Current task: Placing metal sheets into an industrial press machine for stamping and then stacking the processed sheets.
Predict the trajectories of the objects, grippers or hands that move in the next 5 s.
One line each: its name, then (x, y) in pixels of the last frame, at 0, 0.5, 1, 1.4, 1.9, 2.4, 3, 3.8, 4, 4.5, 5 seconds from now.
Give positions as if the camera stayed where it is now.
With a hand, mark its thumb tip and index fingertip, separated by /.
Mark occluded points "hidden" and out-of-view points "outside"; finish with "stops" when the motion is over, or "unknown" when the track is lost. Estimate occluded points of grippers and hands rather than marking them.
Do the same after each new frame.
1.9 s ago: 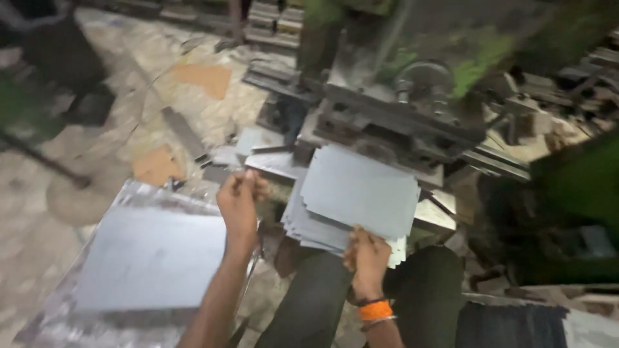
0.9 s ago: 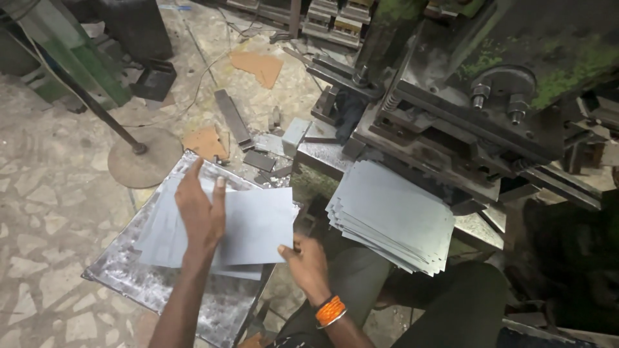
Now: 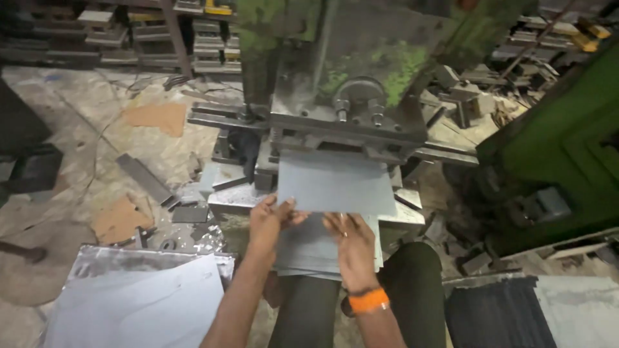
grey metal sheet: (336, 184) (335, 148) (339, 145) (339, 146) (332, 155) (327, 158) (313, 227) stops
grey metal sheet: (147, 307) (147, 307) (147, 307) (147, 307) (147, 307) (147, 307) (170, 321) (327, 187) (333, 173) (329, 142) (334, 143)
left hand: (290, 201)/(281, 191) (310, 199)/(315, 203) (319, 214)/(328, 208) (317, 213)/(324, 210) (314, 214)/(320, 212) (297, 215)/(302, 210) (205, 293)/(171, 271) (286, 202)/(288, 193) (285, 181)/(287, 178) (300, 202)/(304, 196) (308, 204)/(312, 200)
right hand: (344, 216)/(341, 217) (332, 154)/(331, 155) (338, 154)/(334, 159) (335, 156)/(332, 162) (334, 159)/(331, 163) (345, 165)/(343, 166) (233, 318)/(241, 296) (339, 240)/(330, 227) (340, 192)/(343, 199) (327, 153)/(324, 150) (328, 154)/(325, 158)

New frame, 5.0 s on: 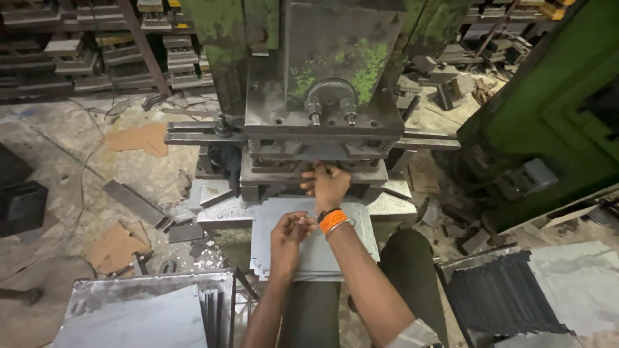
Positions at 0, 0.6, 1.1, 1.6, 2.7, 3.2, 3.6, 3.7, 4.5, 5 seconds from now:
grey metal sheet: (322, 153) (320, 153) (319, 161) (311, 184) (314, 239) hidden hidden hidden hidden hidden
stack of notched metal sheets: hidden hidden hidden hidden (311, 243) (335, 247) (347, 248) (352, 247) (308, 236) (310, 229)
left hand: (301, 220)/(306, 215) (298, 221)/(302, 215) (297, 222)/(302, 216) (231, 241)/(233, 236) (299, 245)/(253, 227) (324, 248)/(281, 219) (311, 243)/(285, 217) (308, 243)/(284, 215) (265, 242)/(249, 227) (274, 241)/(240, 207)
right hand: (318, 164)/(315, 169) (316, 165)/(311, 171) (314, 165)/(311, 171) (321, 211)/(319, 214) (352, 227)/(373, 233) (396, 252)/(399, 252) (393, 259)/(396, 255) (396, 262)/(396, 253) (361, 235)/(369, 218) (351, 236)/(369, 203)

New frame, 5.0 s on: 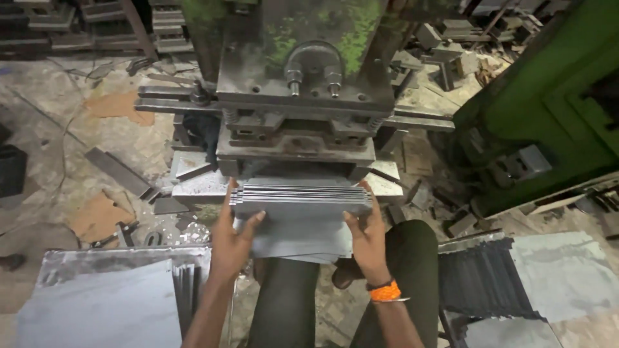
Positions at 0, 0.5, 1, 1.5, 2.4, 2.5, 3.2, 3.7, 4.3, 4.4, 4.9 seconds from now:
stack of notched metal sheets: (301, 205) (307, 219) (372, 330) outside outside outside outside (505, 329) (505, 329) (505, 329) hidden
stack of notched metal sheets: (302, 242) (302, 242) (302, 242) (302, 242) (302, 242) (302, 242) (302, 242) (302, 242) (304, 215) (303, 215) (312, 199)
left hand: (266, 216)/(233, 180) (265, 221)/(255, 214) (320, 317)/(299, 319) outside (432, 347)/outside (434, 346)/outside (451, 343)/(448, 346) (326, 219)/(323, 208) (248, 204)/(243, 212) (250, 205)/(241, 207) (263, 208)/(255, 194)
right hand: (345, 214)/(365, 182) (353, 215)/(358, 209) (436, 341)/(429, 332) outside (501, 325)/(518, 335) (502, 325)/(516, 339) outside (371, 224)/(371, 217) (336, 208)/(361, 210) (343, 209)/(365, 211) (362, 212)/(366, 201)

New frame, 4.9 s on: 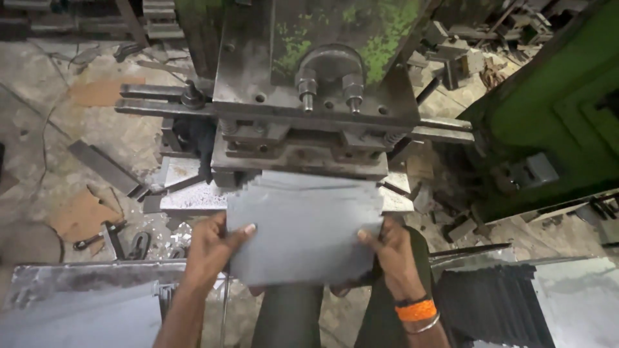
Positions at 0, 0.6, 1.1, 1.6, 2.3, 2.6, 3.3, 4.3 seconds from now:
stack of notched metal sheets: (305, 230) (294, 192) (290, 195) (291, 195) (292, 197) (291, 195) (328, 240) outside
left hand: (249, 232)/(241, 214) (240, 203)/(233, 191) (240, 203)/(217, 176) (245, 195)/(219, 176) (243, 205)/(221, 184) (241, 203)/(228, 188) (268, 242)/(262, 229) outside
right hand: (360, 237)/(364, 223) (351, 205)/(364, 185) (346, 208)/(359, 191) (348, 202)/(359, 192) (338, 204)/(344, 192) (344, 204)/(349, 192) (375, 251)/(380, 241) outside

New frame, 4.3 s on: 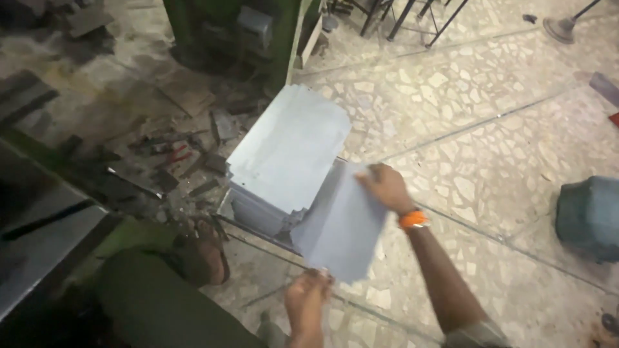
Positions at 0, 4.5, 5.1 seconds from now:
left hand: (323, 278)/(325, 279) outside outside
right hand: (361, 179)/(369, 175) outside outside

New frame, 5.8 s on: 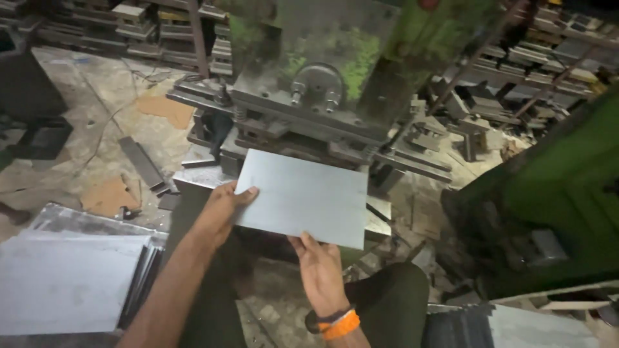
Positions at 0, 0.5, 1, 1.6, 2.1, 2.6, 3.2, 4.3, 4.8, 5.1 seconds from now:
grey metal sheet: (302, 198) (295, 194) (293, 187) (308, 156) (315, 154) (314, 154) (317, 155) (321, 169) (288, 237) (277, 238)
left hand: (253, 194)/(258, 189) (250, 187)/(255, 183) (248, 193)/(249, 189) (252, 199)/(257, 198) (286, 236)/(291, 227) (288, 232)/(293, 226) (288, 237)/(291, 229) (263, 231)/(268, 225) (242, 253)/(244, 243) (217, 249)/(220, 240)
right hand: (306, 241)/(313, 220) (298, 231)/(296, 220) (289, 220)/(293, 210) (301, 162)/(299, 166) (313, 169)/(309, 161) (312, 161)/(308, 171) (314, 165)/(306, 174) (318, 170)/(313, 171) (289, 268)/(280, 273) (274, 279)/(265, 297)

